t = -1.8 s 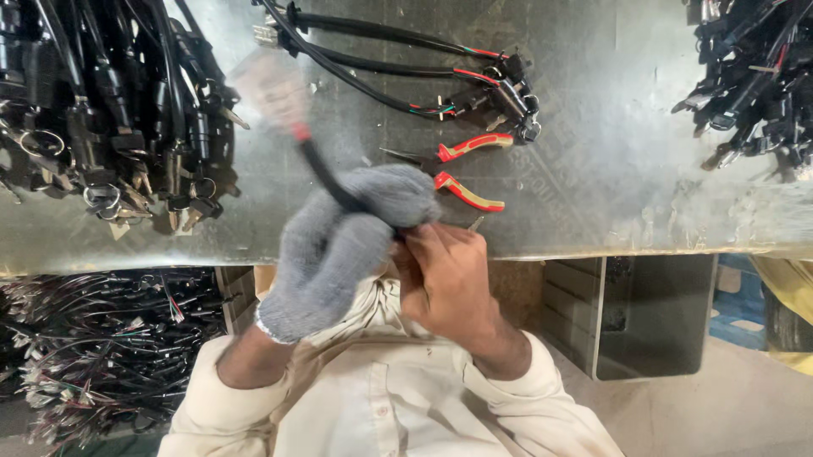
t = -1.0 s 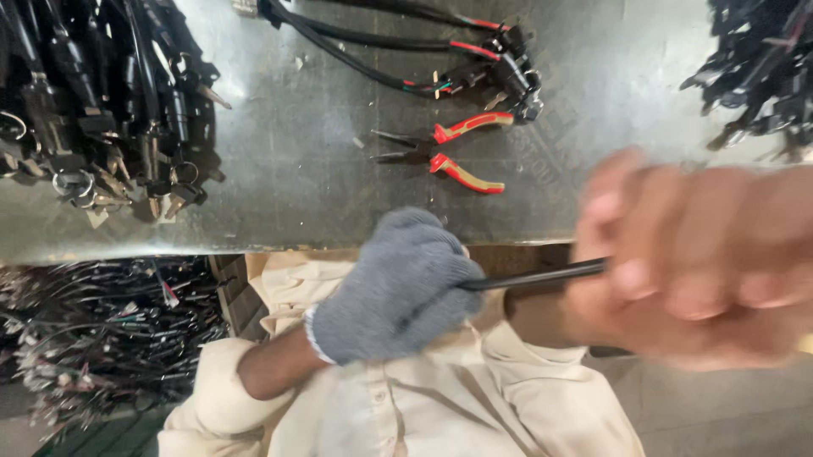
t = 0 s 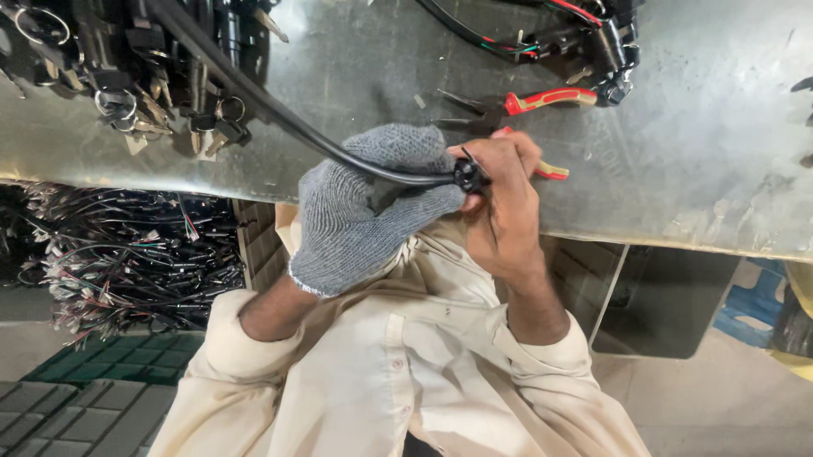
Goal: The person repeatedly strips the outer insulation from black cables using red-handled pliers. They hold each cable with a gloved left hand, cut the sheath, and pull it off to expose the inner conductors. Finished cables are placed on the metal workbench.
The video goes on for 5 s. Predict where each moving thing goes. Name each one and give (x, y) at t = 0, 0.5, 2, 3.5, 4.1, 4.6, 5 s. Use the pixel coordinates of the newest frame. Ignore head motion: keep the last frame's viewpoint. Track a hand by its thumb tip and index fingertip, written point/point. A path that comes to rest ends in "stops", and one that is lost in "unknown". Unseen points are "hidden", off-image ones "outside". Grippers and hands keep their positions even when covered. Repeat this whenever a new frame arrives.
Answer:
red-handled pliers: (504, 118) (504, 118) (504, 118) (495, 188) (485, 192) (501, 223) (487, 227)
black cable with key switch: (311, 137) (320, 126) (471, 70) (552, 134) (515, 104) (568, 144) (561, 141)
left hand: (448, 192)/(429, 150) (446, 178)/(404, 120) (463, 187)/(481, 126) (434, 231)/(447, 194) (446, 212)/(448, 138) (450, 229)/(454, 177) (452, 243)/(454, 173)
right hand: (460, 184)/(464, 148) (474, 185)/(473, 153) (495, 188)/(486, 148) (466, 180)/(485, 159) (460, 191)/(480, 164) (476, 201)/(497, 187) (461, 224)/(477, 202)

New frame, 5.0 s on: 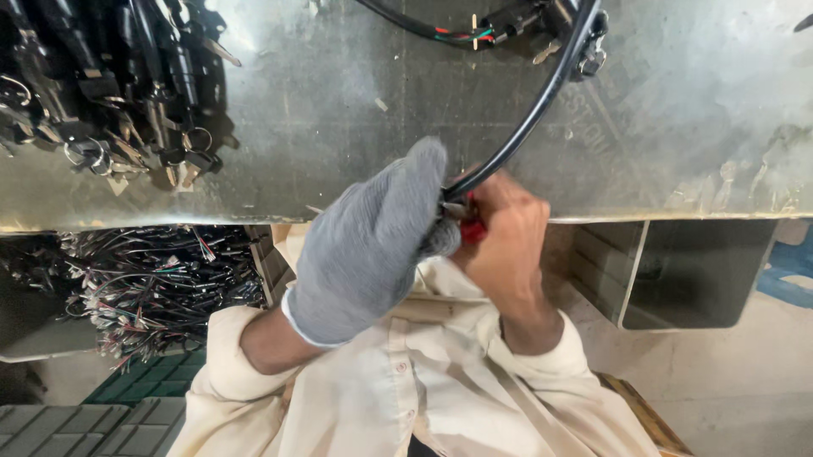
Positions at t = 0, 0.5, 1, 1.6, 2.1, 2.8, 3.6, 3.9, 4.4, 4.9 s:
red-handled pliers: (469, 221) (461, 190) (467, 119) stops
black cable with key switch: (527, 124) (525, 165) hidden hidden hidden hidden hidden hidden hidden hidden
black cable with key switch: hidden hidden hidden (555, 155) (478, 215) (304, 185) (484, 111) (322, 159) (282, 159) (410, 91)
left hand: (432, 242)/(419, 172) (447, 253)/(430, 152) (159, 90)/(56, 24) (445, 222)/(422, 124) (433, 233)/(466, 222) (342, 201)/(379, 177) (415, 181)/(446, 157) (415, 159)/(401, 130) (439, 201)/(394, 108) (442, 186)/(434, 120)
right hand: (447, 220)/(459, 195) (418, 191)/(425, 170) (501, 39)/outside (502, 128)/(584, 128) (509, 172)/(478, 164) (432, 208)/(438, 191) (694, 68)/(657, 29) (457, 188)/(443, 152) (449, 187)/(444, 155) (460, 187)/(445, 169)

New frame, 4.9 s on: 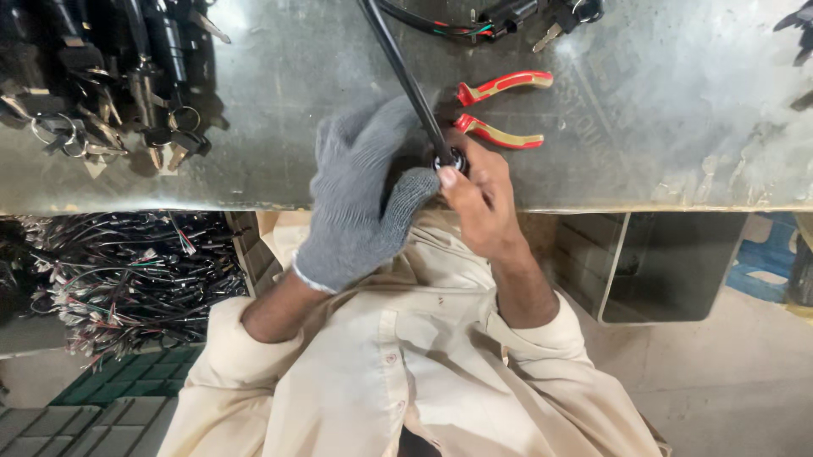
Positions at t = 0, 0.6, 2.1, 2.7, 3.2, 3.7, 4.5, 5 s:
red-handled pliers: (462, 109) (462, 109) (462, 175) (463, 181) (461, 192) (443, 155) (460, 128) (460, 128)
black cable with key switch: (404, 76) (290, 174) (503, 134) (499, 106) (523, 86) (545, 150) hidden hidden
left hand: (435, 175)/(428, 107) (430, 242)/(436, 217) (439, 240)/(426, 125) (439, 217)/(415, 116) (404, 194)/(421, 131) (444, 260)/(449, 153) unknown
right hand: (451, 177)/(436, 159) (436, 241)/(406, 180) (429, 168)/(467, 147) (441, 178)/(449, 151) (440, 190)/(458, 169) (399, 174)/(440, 167) (464, 64)/(476, 11) (477, 162)/(424, 97)

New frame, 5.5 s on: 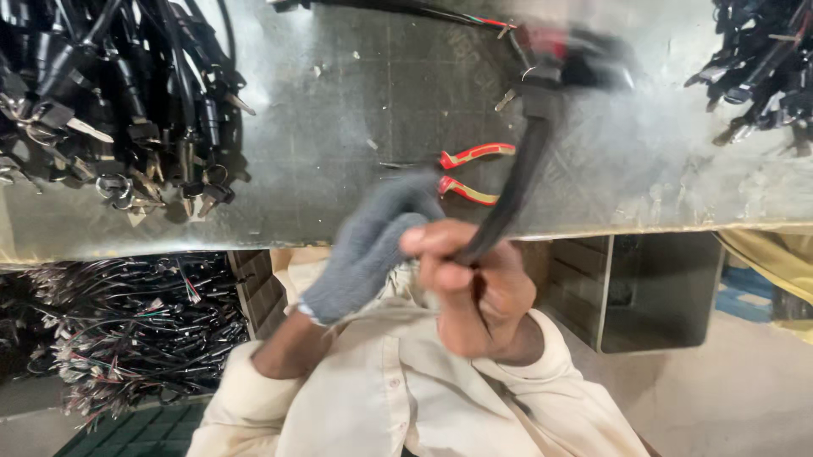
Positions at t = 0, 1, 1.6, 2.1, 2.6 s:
black cable with key switch: (502, 216) (498, 253) (280, 174) (282, 217) (311, 150)
left hand: (406, 213)/(424, 186) (466, 276)/(469, 252) (392, 205)/(381, 173) (424, 251)/(403, 201) (434, 220)/(418, 150)
right hand: (429, 270)/(410, 255) (726, 207)/(621, 244) (405, 224)/(413, 193) (442, 245)/(445, 200) (448, 220)/(446, 190)

